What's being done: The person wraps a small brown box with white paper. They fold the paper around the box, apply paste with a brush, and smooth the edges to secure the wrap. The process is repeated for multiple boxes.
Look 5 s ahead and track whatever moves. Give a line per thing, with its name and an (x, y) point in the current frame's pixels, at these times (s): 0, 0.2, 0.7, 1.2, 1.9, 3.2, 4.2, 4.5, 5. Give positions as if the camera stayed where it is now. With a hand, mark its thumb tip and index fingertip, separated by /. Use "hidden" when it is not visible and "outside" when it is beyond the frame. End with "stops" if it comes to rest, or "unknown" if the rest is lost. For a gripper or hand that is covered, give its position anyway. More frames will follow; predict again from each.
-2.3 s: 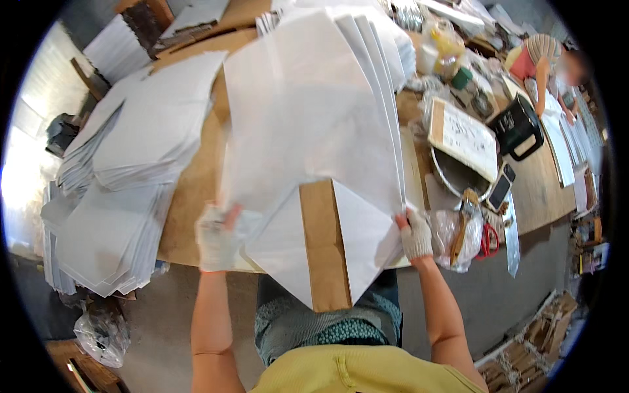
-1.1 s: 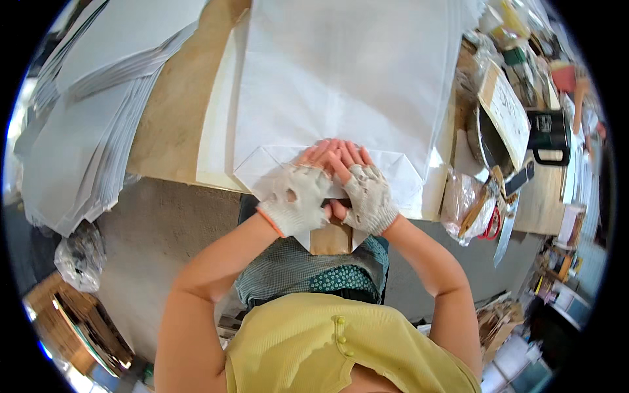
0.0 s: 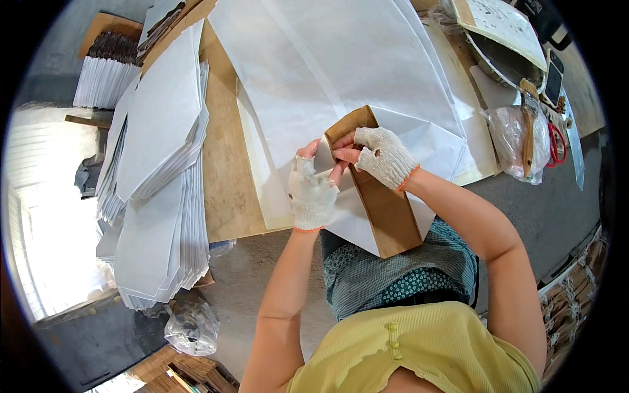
white paper bag with brown lining: (329, 93) (328, 92) (332, 97) (332, 87) (337, 91) (339, 94) (345, 115) (350, 121) (353, 109)
left hand: (341, 164)/(322, 143) (341, 163)/(321, 141) (345, 171)/(326, 147) (348, 133)/(334, 131) (351, 133)/(342, 135) (379, 118)/(377, 124) (323, 219)/(331, 189) (339, 214)/(346, 172) (361, 207)/(352, 189)
right hand: (339, 154)/(341, 153) (340, 154)/(340, 153) (344, 156)/(344, 152) (381, 129)/(385, 98) (387, 136)/(397, 115) (419, 143)/(405, 136) (432, 146)/(427, 129) (445, 186)/(439, 174) (419, 192)/(426, 174)

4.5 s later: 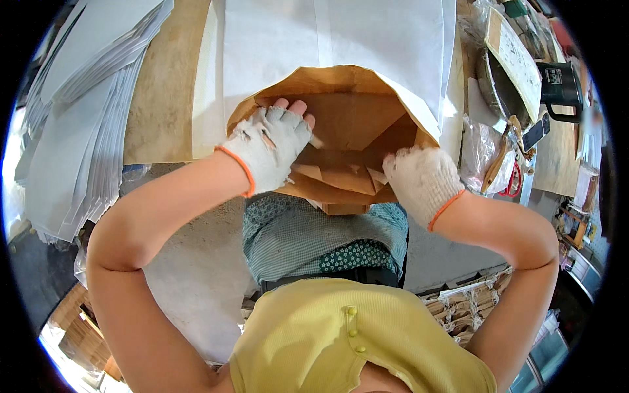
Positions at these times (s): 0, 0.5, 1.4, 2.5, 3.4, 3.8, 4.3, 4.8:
white paper bag with brown lining: (334, 64) (341, 54) (355, 25) (349, 50) (361, 55) (348, 40) (337, 72) (342, 51)
wooden-handled paste brush: (502, 152) (502, 152) (530, 119) (383, 121) (436, 156) (420, 54) (362, 42) (389, 99)
left hand: (281, 159)/(306, 116) (310, 159)/(305, 135) (290, 164)/(286, 150) (317, 152)/(302, 98) (328, 92)/(317, 82) (342, 94)/(347, 73) (350, 98)/(318, 55) (296, 138)/(293, 93)
right hand: (407, 168)/(404, 154) (377, 163)/(389, 148) (528, 116)/(526, 117) (379, 129)/(376, 119) (424, 150)/(429, 146) (445, 71)/(434, 59) (391, 44)/(368, 37) (412, 92)/(383, 85)

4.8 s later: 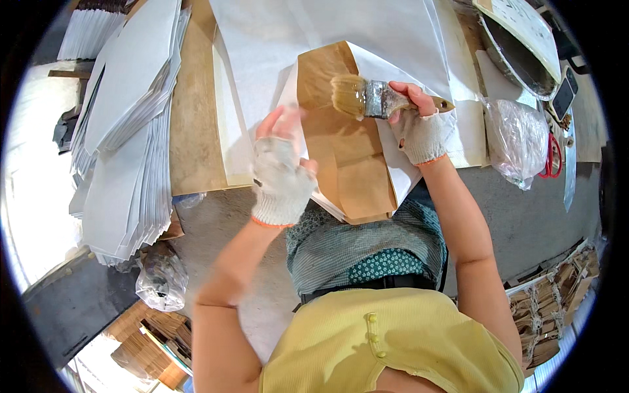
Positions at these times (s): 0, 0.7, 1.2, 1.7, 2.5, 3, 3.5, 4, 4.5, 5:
white paper bag with brown lining: (334, 64) (332, 54) (332, 49) (336, 50) (340, 99) (330, 76) (340, 76) (346, 80) (324, 57) (316, 38)
wooden-handled paste brush: (385, 99) (416, 84) (392, 181) (399, 134) (347, 68) (391, 144) (390, 199) (406, 192) (390, 92) (320, 89)
left hand: (312, 155)/(297, 115) (336, 156)/(325, 149) (330, 115)/(319, 106) (338, 108)/(320, 105) (363, 112)/(314, 75) (311, 132)/(294, 90) (308, 98)/(295, 64) (306, 96)/(297, 68) (314, 144)/(303, 113) (314, 142)/(300, 117)
right hand: (413, 85)/(385, 85) (442, 84)/(417, 86) (402, 203)/(386, 195) (391, 131)/(391, 124) (372, 74)/(353, 67) (392, 138)/(382, 119) (403, 212)/(393, 204) (398, 194)/(391, 188) (395, 76)/(397, 87) (323, 88)/(323, 84)

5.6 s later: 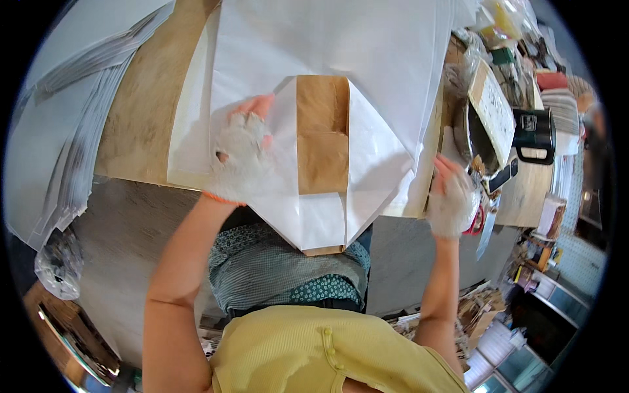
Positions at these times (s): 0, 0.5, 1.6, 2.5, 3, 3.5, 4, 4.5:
white paper bag with brown lining: (324, 79) (323, 98) (330, 107) (348, 92) outside outside stops
white paper bag with brown lining: hidden hidden hidden hidden (364, 64) (332, 44) (324, 96) (331, 96)
left hand: (267, 134)/(265, 100) (255, 172)/(269, 148) (286, 149)/(278, 141) (286, 201)/(294, 164) (133, 56)/(132, 43) (157, 53)/(150, 45) (289, 201)/(307, 156) (270, 163)/(275, 123)
right hand: (436, 177)/(438, 160) (378, 165)/(372, 138) (352, 154)/(362, 150) (354, 179)/(360, 154) (428, 145)/(423, 132) (378, 155)/(387, 132) (349, 201)/(347, 155) (380, 161)/(384, 144)

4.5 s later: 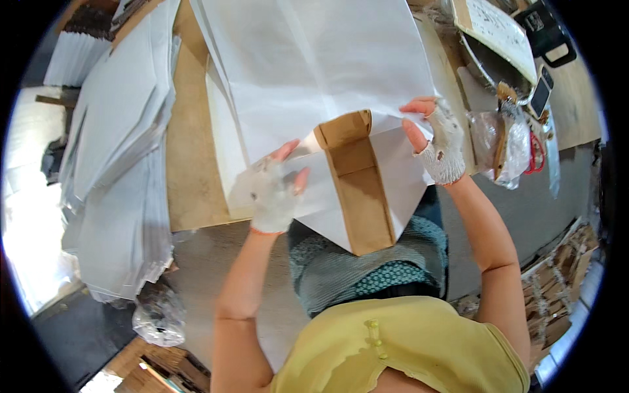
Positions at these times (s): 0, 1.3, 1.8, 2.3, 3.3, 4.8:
white paper bag with brown lining: (329, 98) (323, 82) (324, 84) (325, 84) (327, 95) (323, 80)
left hand: (309, 176)/(296, 142) (329, 125)/(326, 115) (344, 127)/(329, 128) (342, 119)/(327, 120) (342, 119)/(329, 119) (345, 142)/(349, 122)
right hand: (403, 135)/(400, 117) (352, 152)/(351, 138) (381, 135)/(370, 119) (372, 133)/(383, 106) (382, 126)/(383, 107) (391, 137)/(374, 119)

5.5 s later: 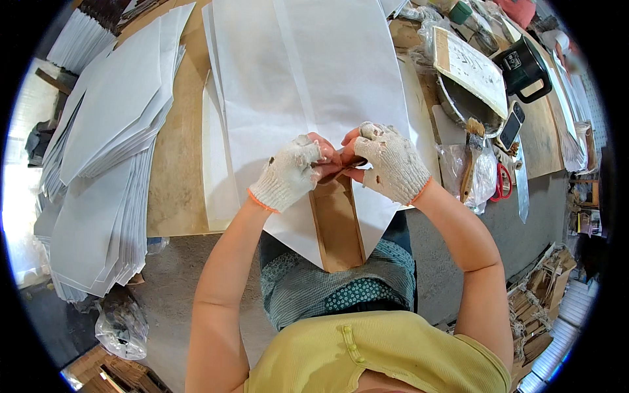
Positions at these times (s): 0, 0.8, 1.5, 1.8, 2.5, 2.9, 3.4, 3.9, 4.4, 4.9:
white paper bag with brown lining: (313, 106) (309, 126) (316, 133) (310, 131) (311, 138) (312, 123) (306, 86) (311, 96) (315, 106) (311, 129)
wooden-handled paste brush: (471, 157) (471, 157) (471, 157) (471, 157) (471, 157) (471, 157) (473, 145) (489, 116) (485, 120) (365, 161)
left hand: (326, 168)/(332, 162) (320, 165)/(320, 159) (289, 219)/(302, 178) (298, 192)/(302, 176) (283, 210)/(288, 179) (313, 211)/(305, 191) (292, 224)/(284, 204) (288, 234)/(289, 206) (301, 235)/(307, 216) (317, 210)/(287, 172)
right hand: (357, 166)/(353, 154) (355, 202)/(355, 192) (401, 171)/(398, 179) (321, 164)/(316, 160) (385, 178)/(384, 168) (353, 200)/(359, 189) (478, 154)/(474, 145) (490, 109)/(486, 115) (497, 106)/(494, 116) (368, 165)/(364, 156)

